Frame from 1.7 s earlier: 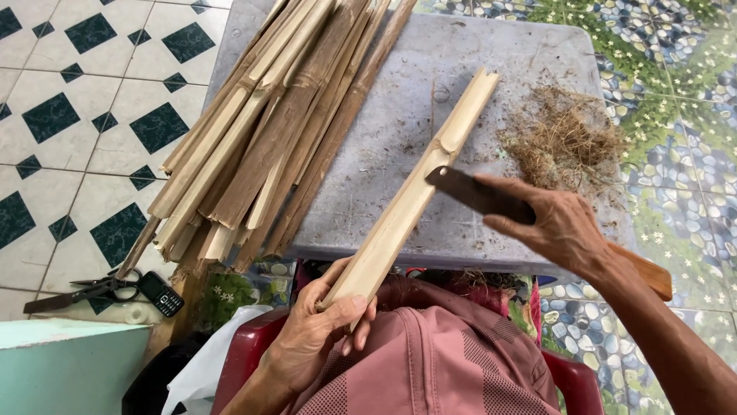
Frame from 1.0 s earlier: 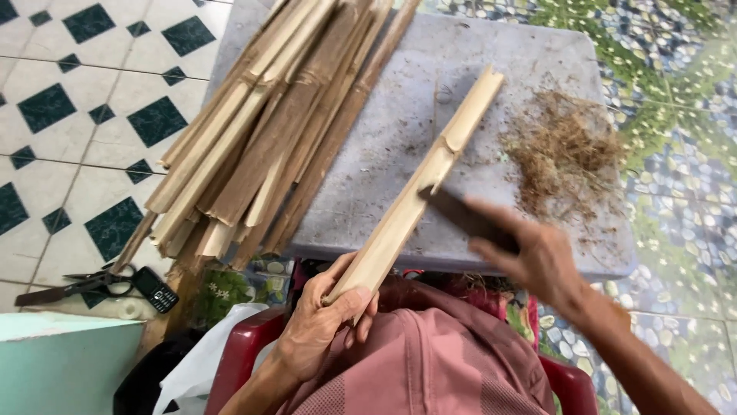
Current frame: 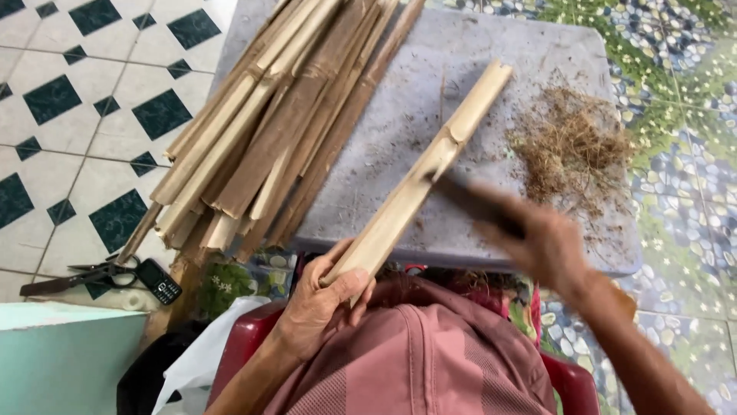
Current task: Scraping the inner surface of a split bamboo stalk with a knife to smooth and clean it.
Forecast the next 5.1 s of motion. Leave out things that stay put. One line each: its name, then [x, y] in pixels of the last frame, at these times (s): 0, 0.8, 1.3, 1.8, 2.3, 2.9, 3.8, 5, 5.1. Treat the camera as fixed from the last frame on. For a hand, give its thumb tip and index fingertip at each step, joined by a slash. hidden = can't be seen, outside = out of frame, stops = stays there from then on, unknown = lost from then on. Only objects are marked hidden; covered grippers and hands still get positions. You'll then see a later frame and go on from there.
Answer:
split bamboo stalk: [417, 181] [423, 184] [422, 182] [424, 184] [422, 183] [424, 182] [428, 192] [417, 147] [412, 106]
knife with wooden handle: [522, 231] [530, 230] [526, 232] [512, 254] [504, 267] [491, 295] [514, 230] [511, 282] [517, 284]
left hand: [366, 273]/[376, 241] [369, 278]/[378, 236] [366, 277]/[375, 236] [367, 273]/[378, 241] [366, 271]/[375, 241] [366, 270]/[377, 249] [374, 288]/[390, 263] [324, 229]/[325, 203] [291, 132]/[286, 131]
right hand: [484, 230]/[484, 182] [493, 224]/[498, 181] [491, 228]/[496, 184] [478, 245]/[479, 200] [465, 264]/[468, 217] [458, 284]/[456, 237] [471, 223]/[483, 176] [477, 269]/[479, 221] [490, 270]/[491, 229]

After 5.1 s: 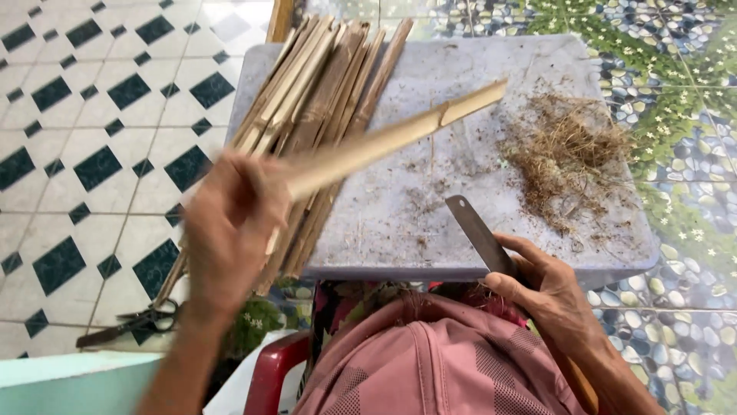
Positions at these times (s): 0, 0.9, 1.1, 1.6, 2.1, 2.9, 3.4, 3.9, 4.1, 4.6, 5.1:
split bamboo stalk: [380, 142] [426, 64] [438, 44] [473, 146] [394, 286] [383, 311] [358, 351] [333, 377] [336, 362] [336, 294] [301, 334]
knife with wooden handle: [518, 290] [543, 290] [548, 295] [608, 260] [575, 257] [474, 353] [477, 356] [509, 331] [492, 350] [465, 366] [489, 346]
right hand: [488, 279]/[487, 239] [523, 259]/[519, 235] [523, 261]/[514, 255] [623, 212]/[622, 207] [584, 230]/[535, 267] [437, 343]/[411, 292] [440, 337]/[421, 314] [475, 302]/[452, 268] [460, 326]/[442, 284] [435, 335]/[404, 283] [461, 305]/[436, 253]

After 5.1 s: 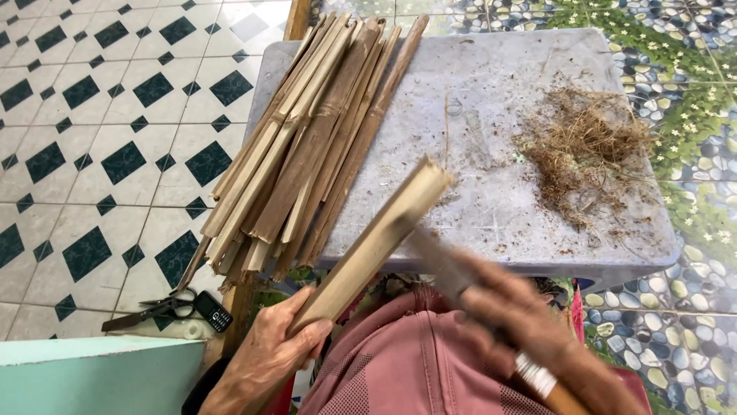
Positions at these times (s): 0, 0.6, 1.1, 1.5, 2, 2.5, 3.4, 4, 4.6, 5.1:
split bamboo stalk: [313, 317] [348, 286] [341, 283] [345, 280] [343, 278] [342, 287] [374, 271] [431, 249] [424, 243] [427, 239]
knife with wooden handle: [497, 332] [462, 343] [503, 313] [492, 331] [503, 314] [525, 304] [497, 306] [520, 283] [494, 304] [495, 308]
left hand: [330, 320]/[319, 327] [359, 296]/[362, 282] [357, 289]/[350, 268] [357, 290]/[335, 248] [357, 292]/[338, 252] [354, 297]/[336, 255] [385, 272]/[394, 270] [404, 300]/[404, 293] [395, 290]/[383, 256] [394, 285]/[387, 252]
right hand: [470, 291]/[446, 242] [440, 312]/[412, 265] [476, 283]/[455, 239] [472, 295]/[450, 250] [480, 284]/[459, 241] [496, 276]/[483, 230] [476, 269]/[447, 229] [498, 239]/[489, 199] [463, 274]/[454, 232] [470, 269]/[466, 230]

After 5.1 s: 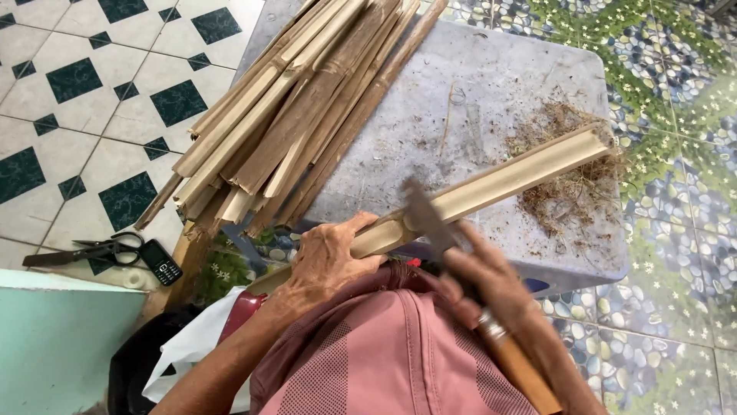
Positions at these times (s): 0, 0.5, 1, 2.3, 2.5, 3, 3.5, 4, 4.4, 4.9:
knife with wooden handle: [472, 294] [485, 281] [504, 282] [557, 268] [536, 283] [556, 277] [648, 280] [468, 293] [551, 266] [477, 295]
left hand: [376, 258]/[374, 225] [378, 260]/[374, 227] [379, 260]/[377, 225] [363, 244]/[364, 229] [370, 247]/[370, 230] [369, 252]/[369, 232] [362, 244]/[356, 215] [376, 258]/[367, 223] [372, 263]/[363, 230] [368, 264]/[385, 229]
right hand: [457, 253]/[456, 217] [465, 246]/[457, 216] [490, 237]/[477, 222] [548, 222]/[536, 198] [528, 232]/[517, 212] [542, 227]/[527, 224] [656, 227]/[641, 222] [449, 253]/[437, 250] [549, 216]/[533, 213] [456, 254]/[445, 248]

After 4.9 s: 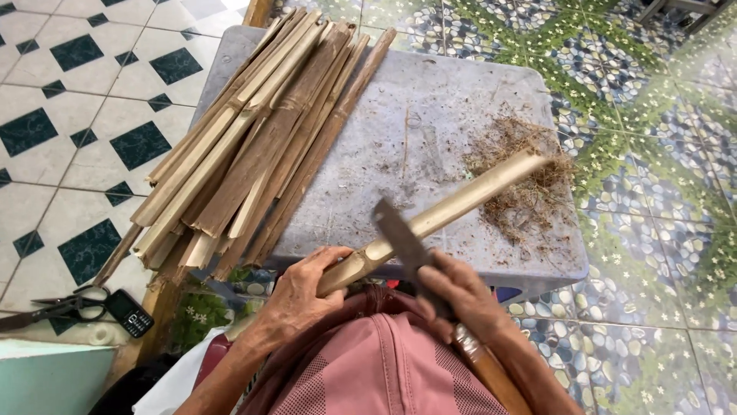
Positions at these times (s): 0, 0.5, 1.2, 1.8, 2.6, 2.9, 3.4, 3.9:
split bamboo stalk: [378, 251] [377, 249] [376, 262] [372, 263] [363, 269] [368, 264] [366, 262] [373, 262]
knife with wooden handle: [447, 311] [453, 307] [499, 280] [480, 298] [533, 268] [452, 316] [503, 277] [456, 314]
right hand: [423, 273]/[413, 268] [431, 271]/[417, 264] [477, 238]/[462, 237] [455, 250]/[439, 250] [519, 224]/[513, 221] [423, 271]/[403, 258] [487, 232]/[475, 225] [431, 266]/[408, 254]

